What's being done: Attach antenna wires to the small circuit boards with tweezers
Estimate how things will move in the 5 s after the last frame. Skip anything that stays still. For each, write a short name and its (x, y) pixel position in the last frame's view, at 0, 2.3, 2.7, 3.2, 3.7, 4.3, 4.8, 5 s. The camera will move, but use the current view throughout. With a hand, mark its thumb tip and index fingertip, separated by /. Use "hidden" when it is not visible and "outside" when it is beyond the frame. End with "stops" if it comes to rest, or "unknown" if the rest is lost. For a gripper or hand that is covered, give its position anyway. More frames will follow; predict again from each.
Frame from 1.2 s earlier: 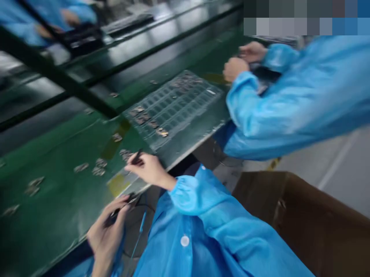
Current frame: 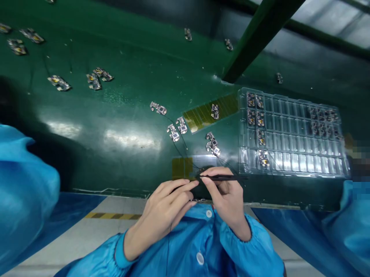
black tweezers: (221, 178) hidden (270, 133) (264, 135) (259, 136) (258, 139) (245, 169) (245, 182)
small circuit board with antenna wire: (199, 202) (220, 129) (219, 139) (218, 139) (217, 139) (217, 139) (218, 139) (222, 138)
left hand: (194, 201)/(192, 200) (228, 128)/(221, 123) (224, 147)/(220, 133) (224, 147)/(221, 134) (224, 146)/(221, 134) (223, 144)/(221, 134) (218, 135)/(214, 122) (219, 134)/(212, 119)

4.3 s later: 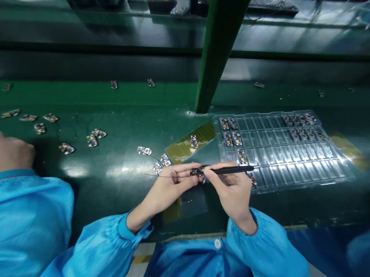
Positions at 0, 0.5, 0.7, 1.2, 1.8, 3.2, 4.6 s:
black tweezers: (230, 170) (217, 206) (217, 221) (214, 174) (220, 172) (257, 177) (276, 189)
small circuit board with antenna wire: (197, 172) (195, 175) (197, 174) (196, 174) (199, 176) (247, 173) hidden
left hand: (201, 178)/(202, 165) (196, 171)/(194, 155) (194, 171)/(192, 153) (196, 172)/(196, 155) (197, 173)/(195, 167) (210, 183)/(220, 180) (203, 159)/(202, 148)
right hand: (206, 170)/(210, 170) (201, 190)/(195, 185) (202, 197)/(192, 193) (206, 170)/(204, 171) (205, 171)/(205, 178) (248, 177)/(250, 171) (258, 181)/(257, 183)

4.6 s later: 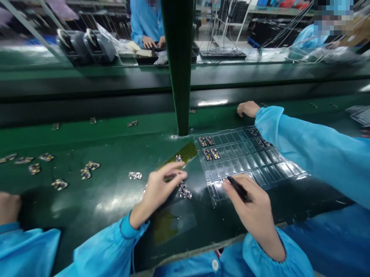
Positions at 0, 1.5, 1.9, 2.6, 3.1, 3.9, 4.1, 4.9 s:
black tweezers: (238, 189) (227, 153) (214, 164) (196, 213) (198, 225) (198, 223) (198, 232) hidden
small circuit board with antenna wire: (180, 160) (180, 160) (177, 157) (165, 166) (184, 194) (186, 197) (186, 197) (192, 193)
left hand: (185, 174)/(184, 166) (177, 167)/(173, 155) (177, 161)/(178, 156) (157, 164)/(164, 171) (178, 187)/(184, 198) (182, 189)/(184, 199) (182, 190)/(185, 201) (184, 188)/(192, 200)
right hand: (226, 184)/(226, 187) (222, 152)/(221, 151) (208, 162)/(207, 163) (187, 217)/(182, 225) (186, 231)/(183, 227) (185, 230)/(182, 230) (184, 235)/(182, 235) unknown

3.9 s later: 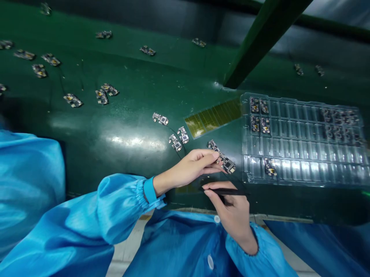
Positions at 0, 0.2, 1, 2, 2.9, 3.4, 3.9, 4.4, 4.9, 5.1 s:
black tweezers: (225, 192) (228, 201) hidden (280, 158) (265, 156) (267, 159) (266, 157) (264, 168) (260, 167) (242, 161)
small circuit board with antenna wire: (226, 164) (226, 164) (235, 162) (229, 156) (227, 160) (228, 159) (228, 160) (224, 158) stops
left hand: (223, 153)/(220, 165) (223, 154)/(221, 167) (224, 152)/(225, 168) (225, 155)/(223, 145) (223, 161)/(224, 156) (222, 161)/(224, 154) (222, 161)/(224, 154) (223, 158)/(222, 153) (221, 157)/(221, 147) (222, 155)/(223, 146)

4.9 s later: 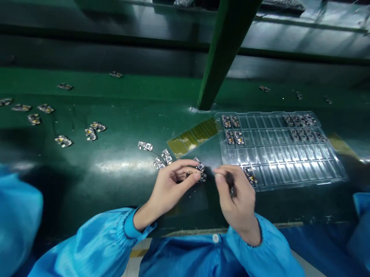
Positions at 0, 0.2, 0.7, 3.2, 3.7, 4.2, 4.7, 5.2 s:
black tweezers: (230, 180) (219, 175) (224, 173) (321, 143) (312, 134) hidden hidden hidden
small circuit board with antenna wire: (198, 176) (199, 176) (200, 176) (310, 140) (299, 133) hidden hidden hidden
left hand: (200, 175)/(198, 166) (199, 173)/(201, 164) (198, 171)/(201, 175) unknown
right hand: (222, 186)/(216, 182) (204, 175)/(202, 172) (204, 174)/(206, 177) (304, 142)/(304, 144) (302, 131)/(307, 132) (320, 138)/(322, 144) (305, 138)/(314, 145) (296, 143)/(305, 144)

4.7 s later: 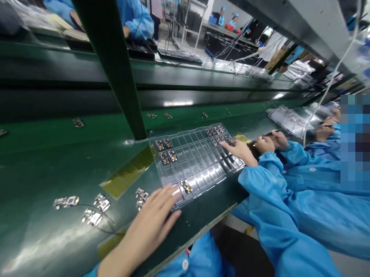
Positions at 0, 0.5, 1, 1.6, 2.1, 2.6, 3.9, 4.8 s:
black tweezers: hidden hidden hidden (230, 144) (154, 178) (158, 163) (154, 241) (156, 234)
small circuit board with antenna wire: (66, 202) (66, 202) (66, 202) (66, 202) (66, 202) (65, 209) (148, 206) hidden
left hand: (177, 212)/(180, 196) (190, 214)/(193, 192) (190, 216)/(193, 195) (194, 220)/(195, 196) (89, 235)/(94, 226) (74, 208)/(74, 203) (151, 210)/(150, 205) outside
right hand: (222, 143)/(231, 145) (219, 147)/(225, 146) (220, 147)/(222, 150) (226, 144)/(225, 142) (141, 183)/(148, 190) (155, 166)/(154, 164) (142, 253)/(138, 251) (138, 248)/(137, 249)

